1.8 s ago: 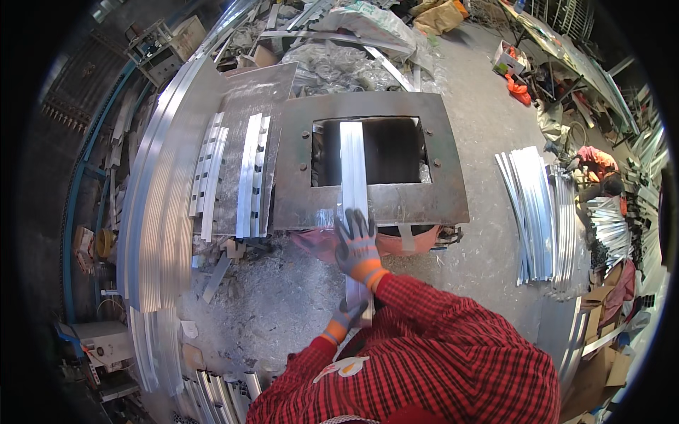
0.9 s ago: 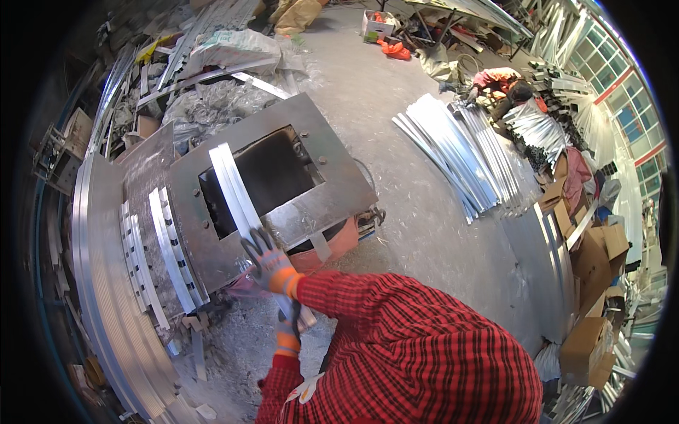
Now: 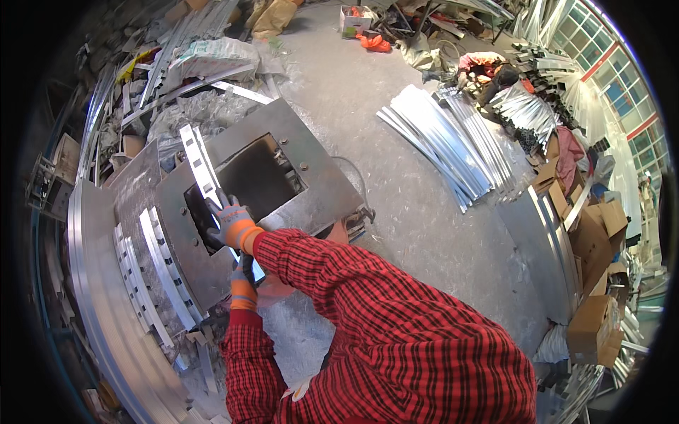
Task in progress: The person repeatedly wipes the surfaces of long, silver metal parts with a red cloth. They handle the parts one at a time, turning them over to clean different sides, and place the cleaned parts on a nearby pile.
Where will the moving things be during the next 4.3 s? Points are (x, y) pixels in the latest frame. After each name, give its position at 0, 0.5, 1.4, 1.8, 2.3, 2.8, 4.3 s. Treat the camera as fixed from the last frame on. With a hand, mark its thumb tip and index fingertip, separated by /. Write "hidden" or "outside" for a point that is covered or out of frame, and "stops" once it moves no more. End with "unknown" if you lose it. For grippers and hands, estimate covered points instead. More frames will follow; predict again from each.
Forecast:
pair of silver tubes with square holes: (212, 201) (245, 263) (232, 234) (250, 255) (232, 199) (254, 259) (236, 216)
left hand: (242, 253)/(245, 246) (308, 336)/(309, 330) (294, 324)/(296, 310) (281, 331)/(300, 315) (246, 254)/(258, 253) (299, 327)/(306, 325) (287, 296)/(286, 283)
right hand: (213, 233)/(209, 200) (270, 319)/(257, 290) (253, 295)/(253, 265) (272, 312)/(272, 282) (239, 224)/(244, 198) (288, 298)/(285, 272) (255, 252)/(257, 225)

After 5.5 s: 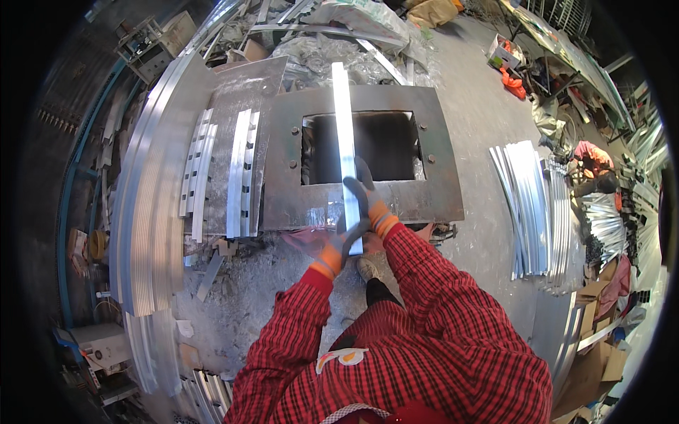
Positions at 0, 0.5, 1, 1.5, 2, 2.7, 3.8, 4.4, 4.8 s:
pair of silver tubes with square holes: (346, 148) (354, 193) (352, 174) (353, 176) (347, 231) (339, 154) (304, 250) (351, 193) (340, 144)
left hand: (358, 248)/(367, 222) (373, 290)/(359, 267) (372, 245)/(364, 240) (365, 253)/(356, 247) (363, 307)/(366, 298) (361, 224)/(345, 211) (209, 286)/(227, 270) (332, 294)/(331, 287) (347, 221)/(346, 212)
right hand: (344, 187)/(350, 165) (349, 258)/(349, 239) (361, 212)/(356, 198) (347, 227)/(360, 196) (360, 274)/(362, 251) (334, 181)/(353, 165) (331, 271)/(318, 221) (339, 214)/(327, 212) (318, 164)/(329, 137)

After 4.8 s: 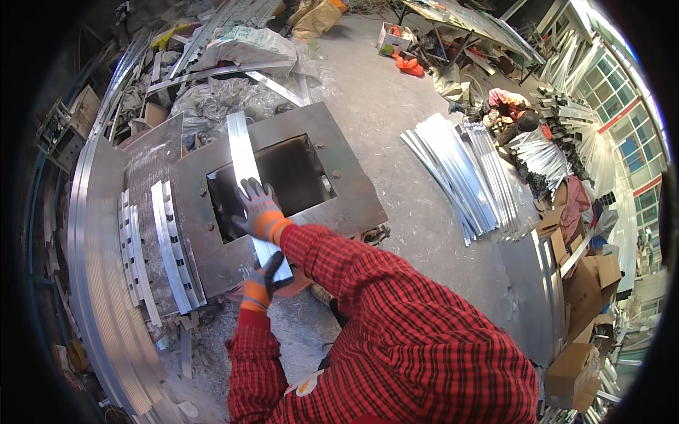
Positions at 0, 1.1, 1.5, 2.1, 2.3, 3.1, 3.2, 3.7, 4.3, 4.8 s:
pair of silver tubes with square holes: (249, 191) (253, 189) (289, 259) (247, 186) (257, 210) (251, 199) (247, 190) (272, 246) (246, 195) (282, 242)
left hand: (280, 262)/(277, 253) (281, 254)/(283, 251) (335, 335)/(331, 324) (284, 240)/(278, 235) (305, 274)/(294, 265) (283, 258)/(283, 255) (278, 240)/(278, 241) (325, 327)/(321, 320) (281, 249)/(280, 247) (333, 317)/(323, 307)
right hand: (235, 217)/(238, 187) (244, 213)/(244, 188) (293, 314)/(288, 288) (244, 208)/(262, 189) (257, 246)/(270, 224) (265, 221)/(268, 196) (247, 208)/(249, 176) (276, 301)/(269, 270) (250, 209)/(251, 183) (291, 300)/(295, 267)

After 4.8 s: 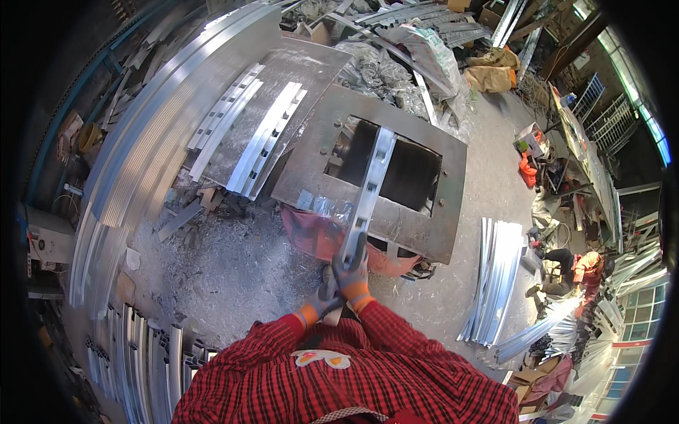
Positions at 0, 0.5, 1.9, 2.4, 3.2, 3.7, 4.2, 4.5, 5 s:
pair of silver tubes with square holes: (363, 212) (365, 221) (354, 231) (377, 153) (319, 248) (260, 185) (275, 141) (277, 141) (267, 144)
left hand: (342, 299)/(340, 286) (329, 275)/(341, 277) (335, 319)/(320, 304) (371, 209)/(350, 203) (306, 320)/(297, 299) (241, 263)/(236, 257) (240, 174)/(228, 175) (252, 182)/(240, 177) (249, 162)/(244, 176)
right hand: (334, 258)/(359, 238) (352, 251)/(380, 228) (327, 265)/(342, 239) (365, 150)/(375, 135) (331, 251)/(344, 237) (261, 213)/(266, 206) (276, 156)/(296, 159) (276, 158)/(293, 159) (270, 157)/(264, 169)

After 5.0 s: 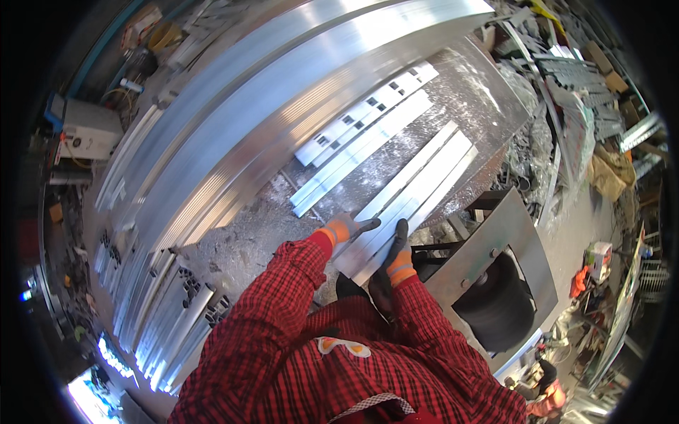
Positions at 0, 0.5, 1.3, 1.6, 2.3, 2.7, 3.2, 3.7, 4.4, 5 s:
pair of silver tubes with square holes: (405, 199) (358, 257) (192, 349) (229, 378) (266, 401) (263, 405) (268, 385) (269, 377) (263, 374) (263, 374)
bunch of silver tubes with square holes: (405, 197) (358, 257) (192, 355) (228, 388) (265, 405) (263, 409) (268, 388) (271, 379) (264, 376) (264, 376)
left hand: (378, 225)/(358, 214) (361, 280)/(354, 264) (210, 377)/(209, 362) (236, 395)/(233, 388) (272, 411)/(275, 404) (271, 414)/(273, 407) (277, 388)/(281, 384) (287, 381)/(294, 386) (306, 391)/(313, 390) (286, 404)/(290, 401)
right hand: (404, 223)/(385, 220) (382, 266)/(349, 268) (205, 351)/(210, 350) (218, 385)/(227, 381) (263, 401)/(268, 394) (263, 407)/(268, 398) (273, 382)/(268, 372) (272, 362)/(263, 357) (287, 365)/(286, 358) (286, 364)/(289, 359)

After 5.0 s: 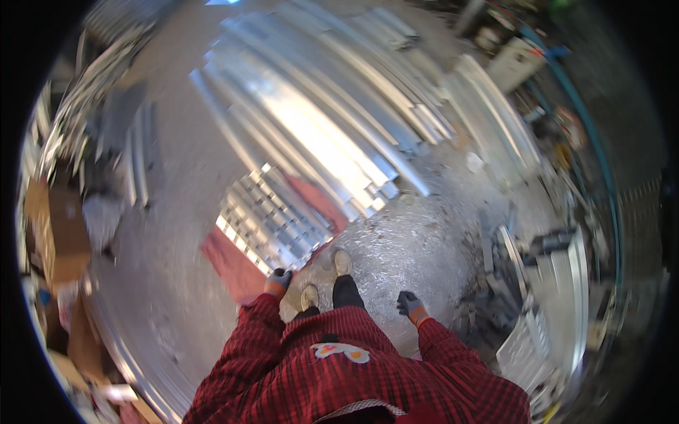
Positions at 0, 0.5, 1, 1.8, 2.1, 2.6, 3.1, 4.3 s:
pair of smooth silver tubes: hidden (536, 331) (536, 331) (536, 331) (536, 331) (536, 331) (533, 341) (516, 401)
left hand: (290, 275)/(286, 276) (293, 275)/(290, 266) (447, 282)/(444, 268) (522, 317)/(534, 301) (523, 315)/(530, 298) (523, 316)/(528, 300) (500, 330)/(515, 313) (477, 380)/(494, 366)
right hand: (397, 294)/(395, 294) (386, 340)/(388, 339) (428, 350)/(424, 350) (420, 356)/(416, 355) (402, 350)/(397, 350) (426, 356)/(419, 354) (429, 353)/(423, 352) (498, 380)/(495, 378)

